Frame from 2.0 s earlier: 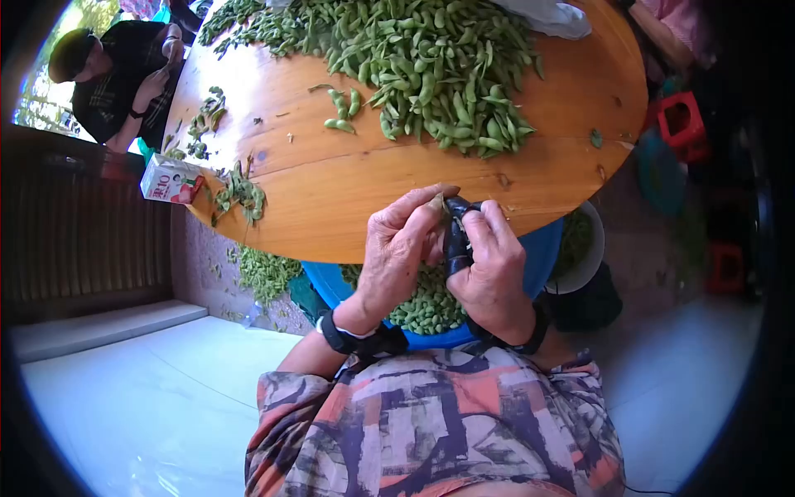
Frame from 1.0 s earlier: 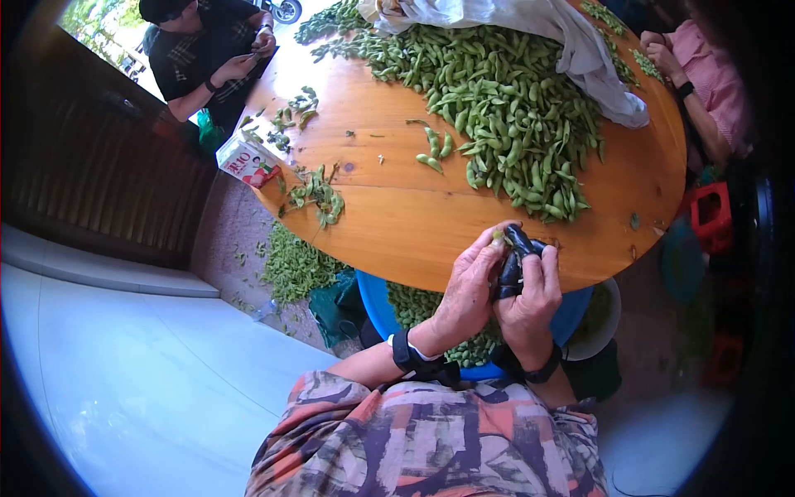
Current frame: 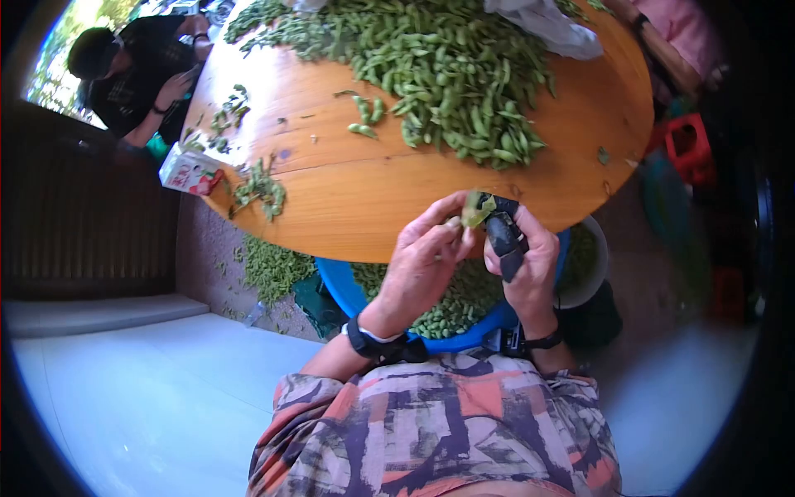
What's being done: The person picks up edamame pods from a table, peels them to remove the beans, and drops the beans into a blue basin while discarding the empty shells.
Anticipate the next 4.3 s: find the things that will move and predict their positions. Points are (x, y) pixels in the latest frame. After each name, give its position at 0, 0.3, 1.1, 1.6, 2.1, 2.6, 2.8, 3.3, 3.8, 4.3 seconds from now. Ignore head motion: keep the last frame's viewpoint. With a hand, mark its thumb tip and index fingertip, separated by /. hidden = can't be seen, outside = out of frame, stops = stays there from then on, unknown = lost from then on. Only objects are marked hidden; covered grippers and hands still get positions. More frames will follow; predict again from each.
green edamame pod: (477, 209) (616, 226) hidden hidden hidden hidden hidden hidden hidden hidden
green edamame pod: (361, 129) (361, 129) (433, 183) (465, 223) (478, 234) (459, 236) (460, 232) (459, 233) hidden hidden
left hand: (460, 225)/(474, 196) (433, 299)/(445, 298) (422, 187)/(430, 180) (456, 228)/(453, 226) (459, 235)/(462, 240) (456, 231)/(449, 254) (455, 223)/(454, 254) (448, 242)/(466, 239) (342, 108)/(366, 104) (390, 146)/(390, 141)
right hand: (491, 230)/(485, 217) (636, 254)/(618, 247) (537, 230)/(515, 200) (488, 232)/(463, 213) (495, 239)/(475, 226) (486, 239)/(471, 243) (479, 240)/(470, 240) (482, 248)/(480, 221) (644, 265)/(648, 248) (599, 219)/(577, 202)

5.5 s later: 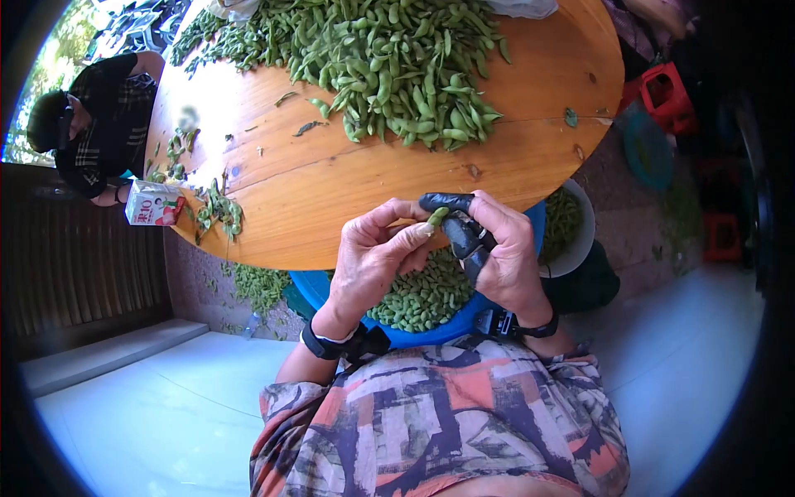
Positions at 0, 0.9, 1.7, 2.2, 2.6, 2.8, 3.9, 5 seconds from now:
green edamame pod: (436, 219) (420, 245) (422, 220) (411, 216) (411, 213) (415, 214) (428, 207) (585, 223)
left hand: (425, 227)/(430, 223) (422, 229)/(415, 225) (408, 215)/(424, 202) (400, 228)/(419, 197) (407, 219)/(418, 209) (399, 219)/(415, 210) (399, 210)/(421, 209) (433, 307)/(445, 299)
right hand: (465, 241)/(444, 213) (451, 250)/(443, 236) (447, 239)/(441, 211) (432, 243)/(432, 219) (431, 237)/(430, 211) (433, 234)/(425, 205) (466, 208)/(440, 186) (625, 226)/(613, 199)

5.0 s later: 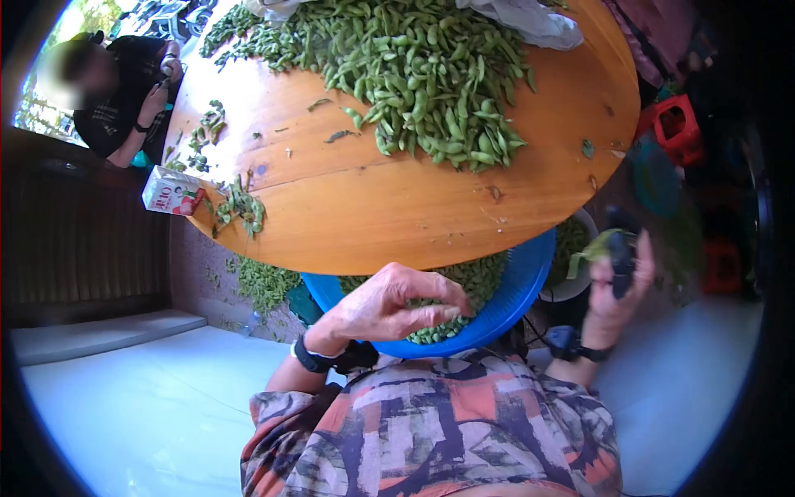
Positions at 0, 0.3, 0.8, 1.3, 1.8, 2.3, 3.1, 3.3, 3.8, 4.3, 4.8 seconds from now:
green edamame pod: (354, 118) (354, 118) (348, 121) (396, 168) (455, 233) (468, 240) (446, 240) (437, 244) (442, 246) hidden hidden
green edamame pod: hidden hidden hidden hidden hidden hidden hidden hidden hidden (438, 159) (457, 206)
left hand: (450, 318)/(462, 312) (340, 123)/(355, 109) (330, 118)/(331, 111) (370, 158)/(374, 155) (448, 239)/(447, 237) (460, 244)/(460, 247) (437, 236)/(459, 239) (433, 247)/(452, 242) (428, 251)/(451, 236) (423, 167)/(437, 153) (450, 213)/(452, 203)
right hand: (631, 254)/(621, 229) (625, 258)/(627, 233) (573, 229)/(565, 216) (505, 241)/(493, 217) (477, 248)/(461, 225) (485, 252)/(471, 232) (470, 277)/(470, 250) (457, 274)/(462, 255) (466, 264)/(467, 248) (625, 279)/(627, 243) (520, 241)/(508, 210)

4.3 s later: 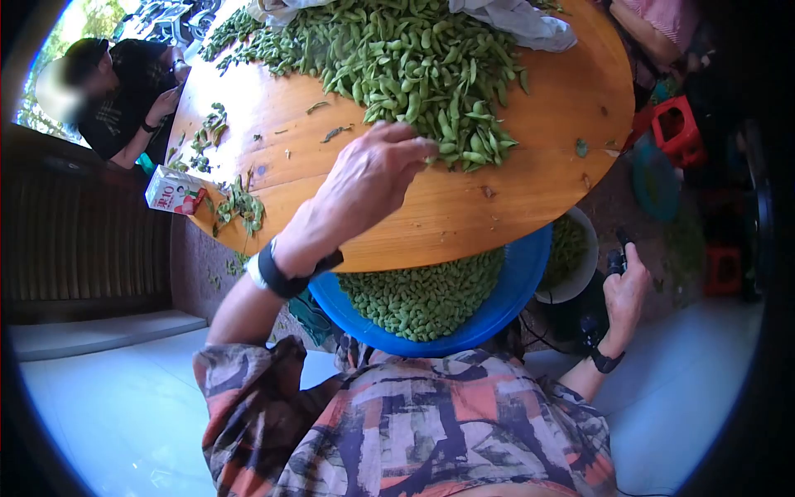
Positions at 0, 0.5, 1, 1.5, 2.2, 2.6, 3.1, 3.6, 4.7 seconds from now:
green edamame pod: (430, 158) (450, 204) (452, 232) (454, 235) (442, 229) (437, 243) (443, 236) (434, 225) hidden
left hand: (416, 166)/(430, 153) (442, 211)/(444, 201) (444, 240)/(441, 238) (457, 243)/(461, 234) (435, 226)/(444, 224) (428, 226)/(440, 232) (427, 224)/(436, 233) (423, 225)/(436, 225) (421, 348)/(428, 341)
right hand: (621, 278)/(622, 241) (512, 237)/(500, 208) (476, 246)/(458, 218) (476, 246)/(467, 226) (468, 239)/(463, 201) (459, 253)/(452, 223) (462, 242)/(455, 209) (450, 249)/(439, 208) (559, 258)/(557, 242)

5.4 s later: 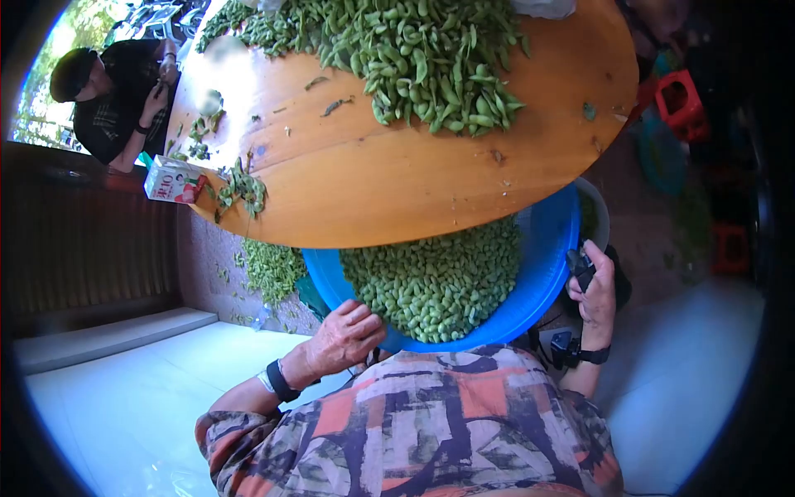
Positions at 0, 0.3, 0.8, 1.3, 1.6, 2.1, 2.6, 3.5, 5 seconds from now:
green edamame pod: hidden hidden hidden hidden hidden hidden hidden (439, 188) (452, 226)
left hand: (368, 347)/(380, 332) (374, 324)/(376, 309) (339, 93)/(339, 68) (267, 117)/(267, 108) (345, 50)/(338, 40) (299, 33)/(294, 28) (340, 58)/(339, 52) (437, 204)/(425, 199) (440, 221)/(439, 241)
right hand: (584, 256)/(579, 247) (568, 246)/(563, 241) (583, 251)/(579, 249) (606, 234)/(601, 233) (610, 244)/(603, 241) (600, 235)/(599, 244) (615, 188)/(591, 174) (489, 192)/(448, 185) (483, 226)/(469, 234)

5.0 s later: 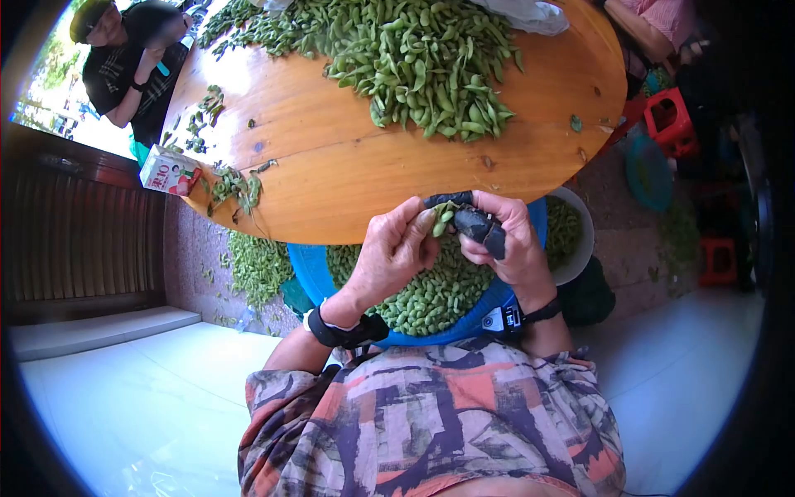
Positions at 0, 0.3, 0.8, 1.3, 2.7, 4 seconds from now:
green edamame pod: (443, 219) (434, 226) (501, 241) hidden hidden hidden
green edamame pod: hidden hidden hidden hidden outside (444, 158)
left hand: (432, 214)/(431, 233) (437, 230)/(447, 221) (456, 298)/(474, 294) (336, 8)/(319, 4) outside (440, 173)/(442, 156)
right hand: (472, 219)/(459, 225) (463, 251)/(456, 229) (538, 227)/(502, 218) (588, 261)/(592, 233) (605, 250)/(599, 224) (461, 132)/(448, 125)

